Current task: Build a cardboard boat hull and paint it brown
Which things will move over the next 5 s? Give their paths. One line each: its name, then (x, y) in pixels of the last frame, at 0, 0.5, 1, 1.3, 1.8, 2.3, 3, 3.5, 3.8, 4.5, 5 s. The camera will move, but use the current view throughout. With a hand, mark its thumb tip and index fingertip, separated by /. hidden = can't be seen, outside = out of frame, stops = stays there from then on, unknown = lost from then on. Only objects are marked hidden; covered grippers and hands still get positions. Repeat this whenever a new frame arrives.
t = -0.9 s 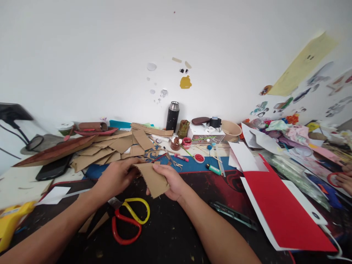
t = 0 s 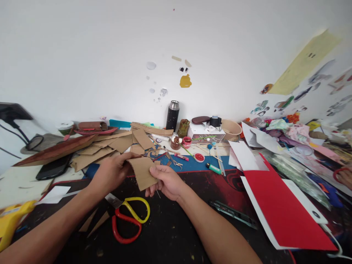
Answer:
small curved cardboard piece: (144, 172) (148, 176) (144, 173) (146, 174) (143, 174) (141, 172) (146, 176) (152, 164) (146, 167) (142, 166) (143, 163)
left hand: (130, 163)/(141, 158) (135, 170)/(149, 165) (132, 171)/(146, 162) (131, 173)/(149, 166) (133, 170)/(149, 164) (129, 168)/(145, 161) (135, 172)/(149, 165) (144, 164)/(146, 164) (141, 163)/(145, 159) (141, 157)/(144, 149) (138, 167)/(143, 145)
right hand: (151, 168)/(147, 178) (151, 166)/(149, 179) (152, 164)/(152, 176) (153, 164)/(149, 178) (152, 165)/(147, 177) (159, 155)/(151, 171) (153, 163)/(148, 175) (161, 155)/(157, 169) (155, 160)/(153, 171) (152, 164)/(149, 172) (151, 163)/(150, 173)

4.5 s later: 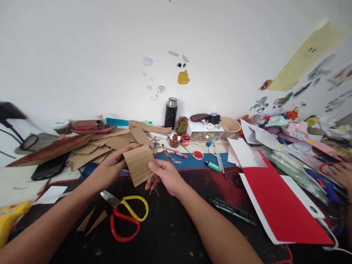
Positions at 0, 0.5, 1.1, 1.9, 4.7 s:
small curved cardboard piece: (140, 164) (141, 162) (133, 153) (139, 158) hidden
left hand: (139, 155)/(142, 147) (135, 165)/(141, 144) (130, 149)/(136, 141) (135, 154)/(139, 144) unknown
right hand: (149, 162)/(147, 171) (149, 161)/(148, 172) (151, 157)/(146, 159) (151, 160)/(145, 157) (134, 183)/(135, 174)

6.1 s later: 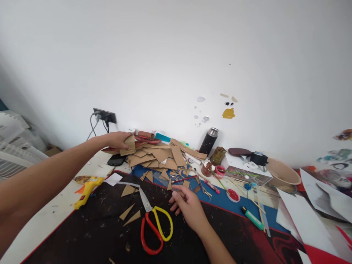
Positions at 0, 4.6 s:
right hand: (171, 191)/(169, 188) (168, 198)/(166, 192)

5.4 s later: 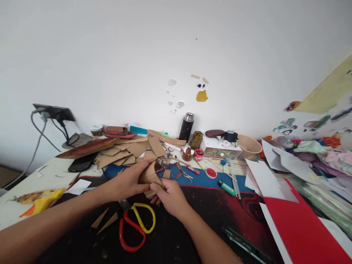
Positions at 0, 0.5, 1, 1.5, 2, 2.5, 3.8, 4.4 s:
small curved cardboard piece: (151, 176) (162, 166) (161, 168) (160, 169) (159, 170) (157, 171) (158, 180) hidden
large creased cardboard sheet with flaps: (136, 148) (136, 148) (140, 148) (142, 143) (139, 132) (138, 126) (146, 155) (137, 149)
left hand: (152, 185)/(157, 160) (135, 157)/(143, 152) (141, 155)/(142, 155) (136, 144)/(139, 142) (137, 133)/(136, 132) (129, 119)/(128, 113) (136, 167)/(132, 159) (133, 166)/(126, 163)
right hand: (148, 183)/(148, 190) (165, 169)/(160, 179) (163, 169)/(159, 179) (162, 170)/(158, 180) (159, 172)/(158, 184) (157, 173)/(157, 184) (160, 177)/(161, 181) (160, 161)/(157, 170)

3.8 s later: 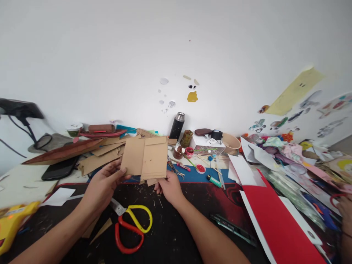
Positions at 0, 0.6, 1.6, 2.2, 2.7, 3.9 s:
small curved cardboard piece: (152, 180) hidden (162, 160) stops
large creased cardboard sheet with flaps: (145, 158) (134, 152) (138, 155) (150, 167) (139, 185) (139, 188)
left hand: (131, 169)/(125, 161) (127, 169)/(118, 166) (130, 170)/(119, 170) (134, 171)/(127, 164) (127, 173)/(126, 165) (137, 174)/(130, 174)
right hand: (155, 177)/(155, 181) (154, 161)/(150, 170) (166, 160)/(158, 167) (163, 163)/(166, 178) (147, 182)/(154, 190) (150, 176)/(152, 184)

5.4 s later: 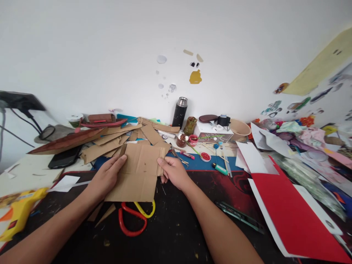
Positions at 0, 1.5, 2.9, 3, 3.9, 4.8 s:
left hand: (130, 153)/(132, 160) (127, 153)/(129, 160) (133, 155)/(133, 158) (131, 155)/(132, 157) (133, 157)/(132, 160) (116, 143)/(115, 153)

